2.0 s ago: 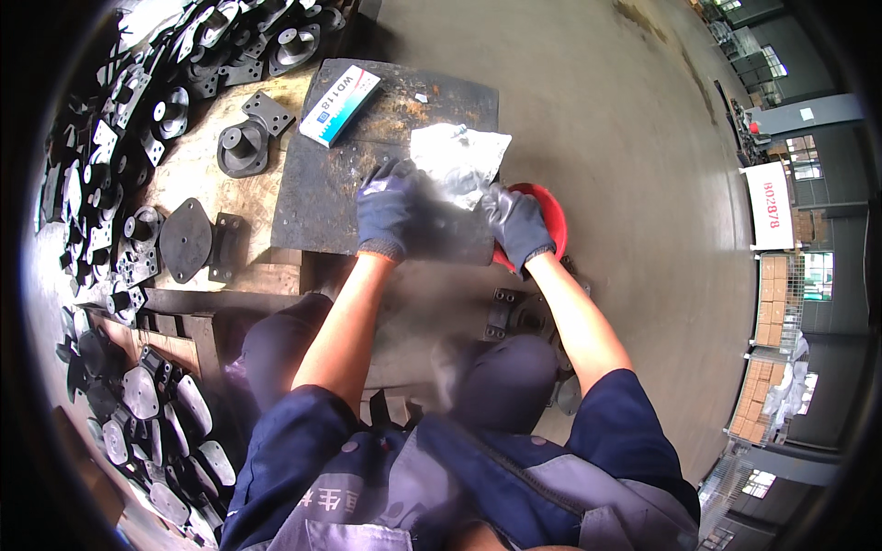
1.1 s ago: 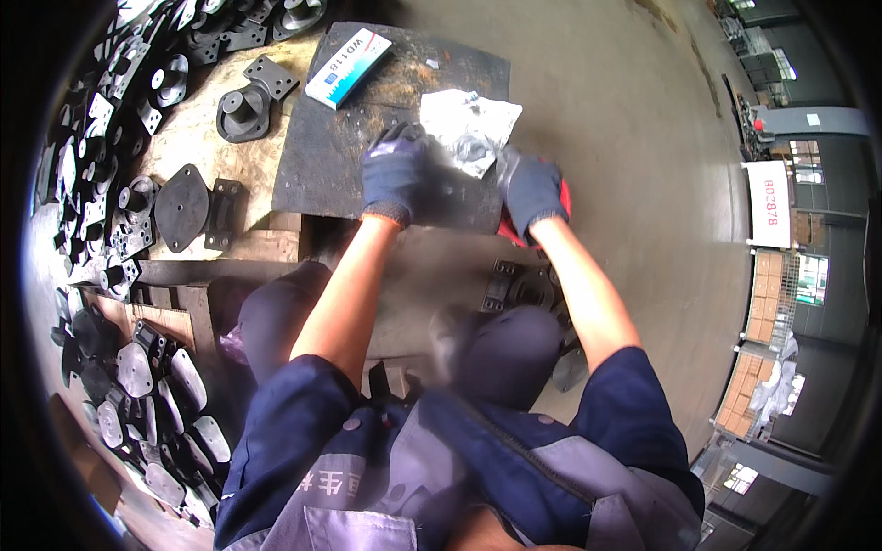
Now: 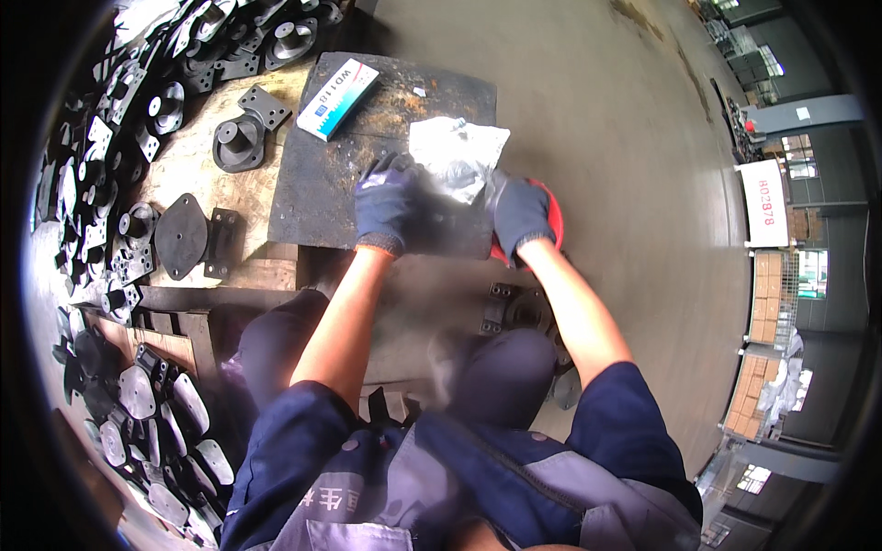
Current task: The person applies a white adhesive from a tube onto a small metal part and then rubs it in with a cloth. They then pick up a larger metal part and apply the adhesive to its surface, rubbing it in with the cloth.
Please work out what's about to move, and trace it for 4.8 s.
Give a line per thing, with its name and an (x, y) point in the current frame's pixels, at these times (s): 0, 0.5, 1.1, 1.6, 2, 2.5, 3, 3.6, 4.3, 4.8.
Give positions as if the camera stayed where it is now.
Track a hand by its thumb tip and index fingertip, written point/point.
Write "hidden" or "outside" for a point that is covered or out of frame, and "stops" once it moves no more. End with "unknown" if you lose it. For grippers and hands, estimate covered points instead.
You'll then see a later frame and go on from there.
thin metal spatula: (482, 174) (484, 172) (481, 178) (474, 193) (461, 185) (468, 193) (475, 179) (479, 179) (497, 175) (488, 187)
left hand: (416, 185)/(411, 173) (417, 185)/(414, 173) (415, 191)/(414, 170) (419, 187)/(415, 175) (419, 187)/(414, 175) (413, 186)/(413, 175) (419, 188)/(414, 174) (263, 175)/(256, 160) (182, 254)/(185, 253) (172, 246)/(174, 246)
right hand: (485, 195)/(488, 189) (486, 195)/(489, 192) (487, 202)/(494, 206) (482, 206)/(488, 213) (471, 197)/(475, 203) (482, 209)/(483, 202) (494, 196)/(494, 192) (483, 190)/(488, 192) (502, 196)/(496, 196) (503, 213)/(505, 214)

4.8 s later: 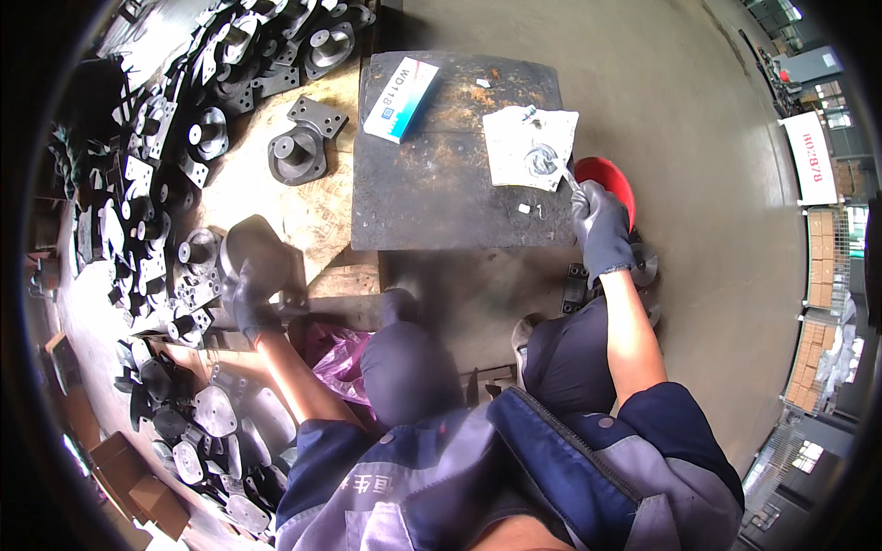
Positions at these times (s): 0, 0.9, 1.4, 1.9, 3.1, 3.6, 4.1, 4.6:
thin metal spatula: (564, 171) (564, 166) (428, 203) (420, 209) (415, 230) (433, 198) (412, 205) (407, 233)
dark metal bracket with oval plate: (265, 264) (357, 200) (364, 211) (370, 204) (373, 197) stops
left hand: (242, 267)/(244, 267) (314, 213)/(319, 204) (332, 233)/(323, 222) (333, 238)/(319, 226) (343, 247)/(322, 224) (334, 238)/(320, 229) (348, 251)/(324, 226) (345, 245)/(328, 229)
right hand: (582, 195)/(584, 197) (572, 188)/(561, 187) (453, 229)/(441, 211) (444, 219)/(428, 205) (459, 241)/(432, 216) (440, 195)/(447, 208) (451, 216)/(429, 196) (447, 236)/(418, 222)

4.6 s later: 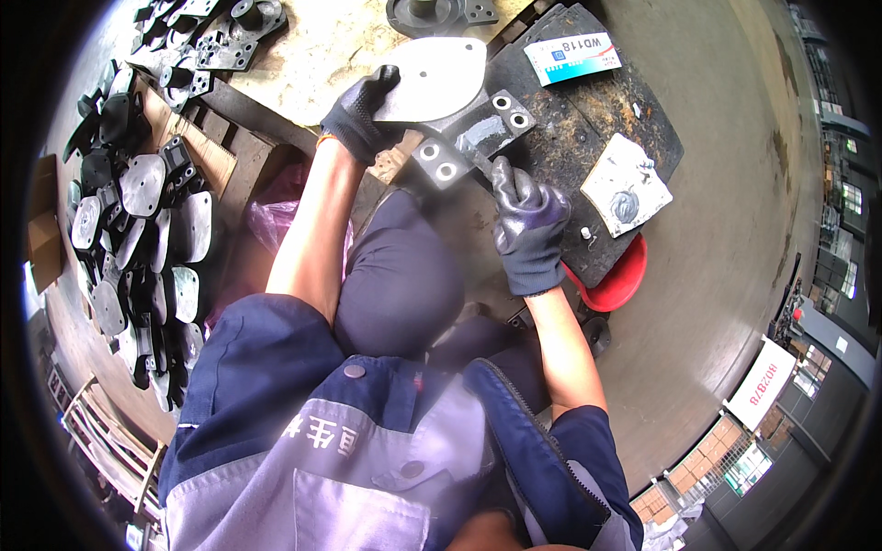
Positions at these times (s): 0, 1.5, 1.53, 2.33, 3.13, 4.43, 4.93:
thin metal spatula: (481, 161) (662, 218) (661, 208) hidden (771, 293) (690, 283) (684, 265)
dark metal bracket with oval plate: (449, 101) (498, 86) (500, 84) (112, 284) (147, 294) hidden hidden
dark metal bracket with oval plate: (436, 11) (436, 11) (436, 11) (436, 11) (436, 11) (422, 26) (350, 102)
left hand: (405, 119)/(400, 92) (425, 64)/(435, 72) (427, 64)/(435, 71) (87, 349)/(97, 338) (124, 383)/(137, 390) (418, 34)/(406, 22) (357, 95)/(346, 90)
right hand: (510, 194)/(502, 161) (631, 249)/(637, 220) (634, 250)/(643, 225) (609, 206)/(628, 173) (752, 318)/(752, 291) (677, 301)/(677, 278) (668, 287)/(667, 261)

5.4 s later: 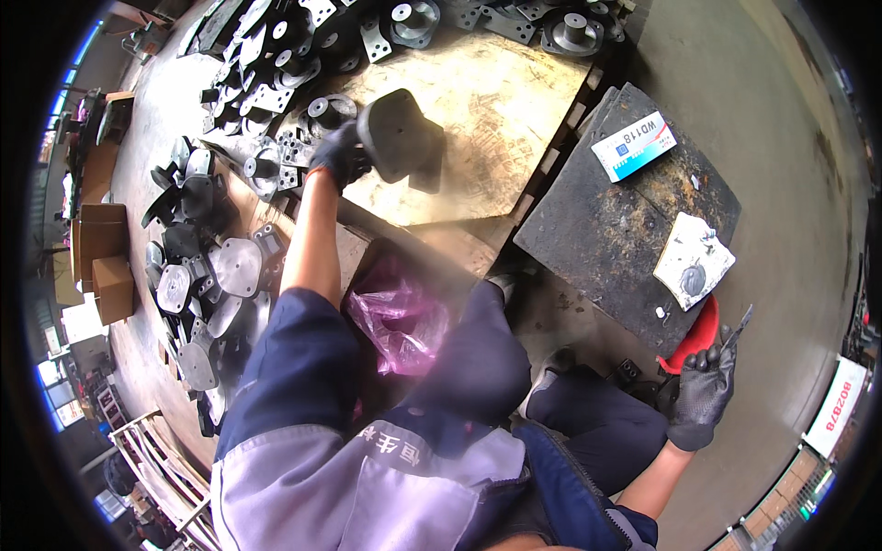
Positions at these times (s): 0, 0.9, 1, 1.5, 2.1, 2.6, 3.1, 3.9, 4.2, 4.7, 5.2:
thin metal spatula: (739, 326) (740, 325) (736, 317) (699, 328) (703, 305) (693, 299) (691, 297) (738, 277) (717, 256) (612, 236) (594, 245)
dark metal bracket with oval plate: (402, 139) (403, 143) (388, 142) (572, 211) (549, 207) (548, 196) (545, 184) (549, 179) (554, 178) (555, 179) (551, 172)
left hand: (368, 129)/(380, 132) (380, 141)/(371, 138) (396, 132)/(380, 140) (557, 173)/(550, 159) (523, 159)/(509, 167) (518, 140)/(507, 147) (511, 143)/(494, 146) (502, 149)/(507, 127) (504, 148)/(510, 127) (512, 151)/(513, 137) (510, 194)/(506, 141)
right hand: (727, 351)/(724, 328) (723, 345)/(714, 322) (723, 346)/(712, 322) (693, 345)/(688, 337) (704, 321)/(706, 317) (697, 316)/(696, 310) (695, 310)/(690, 306) (742, 307)/(734, 285) (729, 290)/(717, 261) (648, 262)/(632, 237) (646, 255)/(609, 242)

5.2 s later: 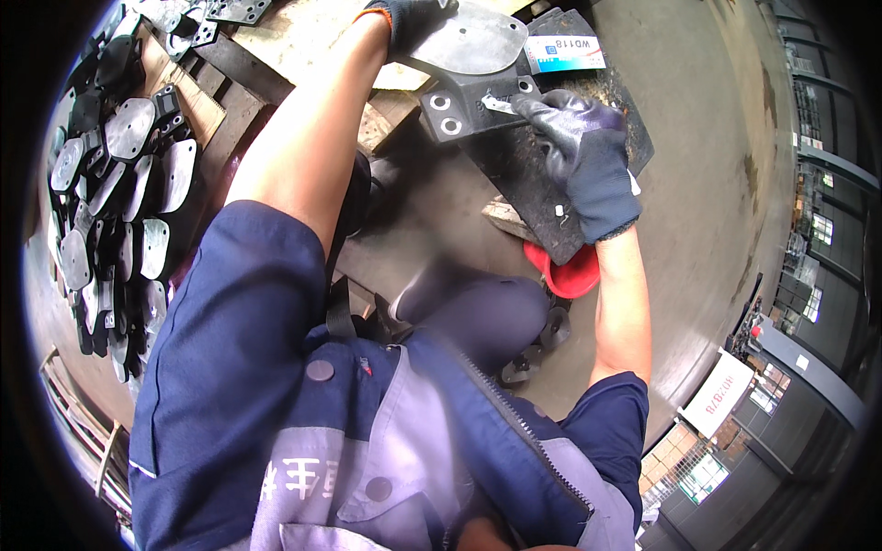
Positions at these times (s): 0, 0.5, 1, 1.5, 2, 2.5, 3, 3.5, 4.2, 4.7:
thin metal spatula: (502, 106) (504, 109) (511, 109) (508, 108) (515, 109) (527, 102) (531, 96) (518, 87) (506, 97) (514, 98)
left hand: (418, 69)/(429, 21) (423, 75)/(431, 17) (423, 67)/(431, 15) (419, 67)/(424, 16) (428, 61)/(433, 16) (423, 23)/(431, 11) (418, 26)/(409, 26) (399, 48)/(405, 26) (405, 30)/(407, 24) (395, 41)/(405, 24)
right hand: (555, 130)/(519, 104) (550, 132)/(523, 105) (560, 135)/(534, 102) (556, 134)/(532, 104) (565, 139)/(534, 98) (540, 155)/(539, 128) (545, 123)/(539, 111) (532, 120)/(529, 99) (520, 117)/(514, 99) (524, 139)/(519, 106)

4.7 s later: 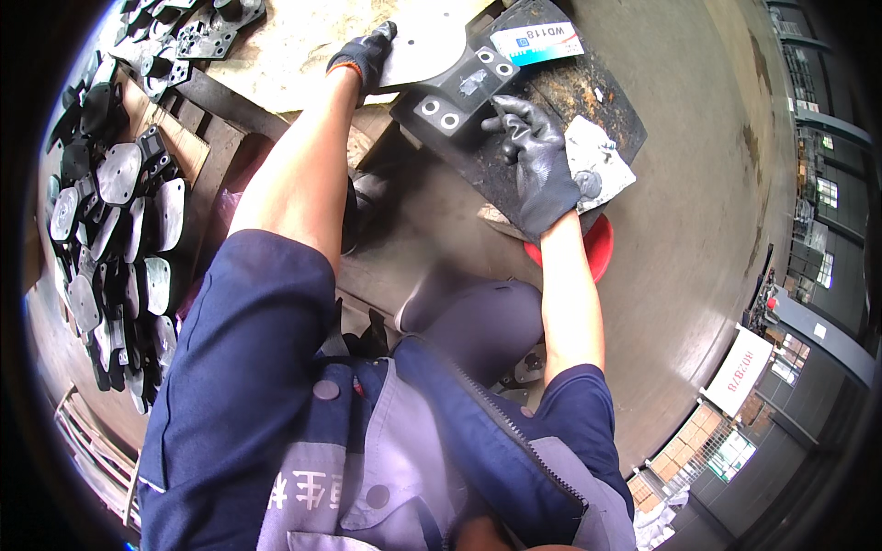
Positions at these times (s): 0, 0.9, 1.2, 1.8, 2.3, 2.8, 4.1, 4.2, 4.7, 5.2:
thin metal spatula: (491, 99) (495, 83) (488, 89) (472, 105) (495, 94) (494, 81) (489, 86) (494, 88) (493, 81) (485, 90)
right hand: (506, 141)/(497, 107) (514, 103)/(510, 87) (505, 109)/(500, 93) (494, 123)/(484, 110) (510, 134)/(505, 102) (512, 103)/(508, 89) (514, 108)/(505, 96) (517, 108)/(510, 98) (515, 102)/(508, 86) (507, 109)/(500, 91)

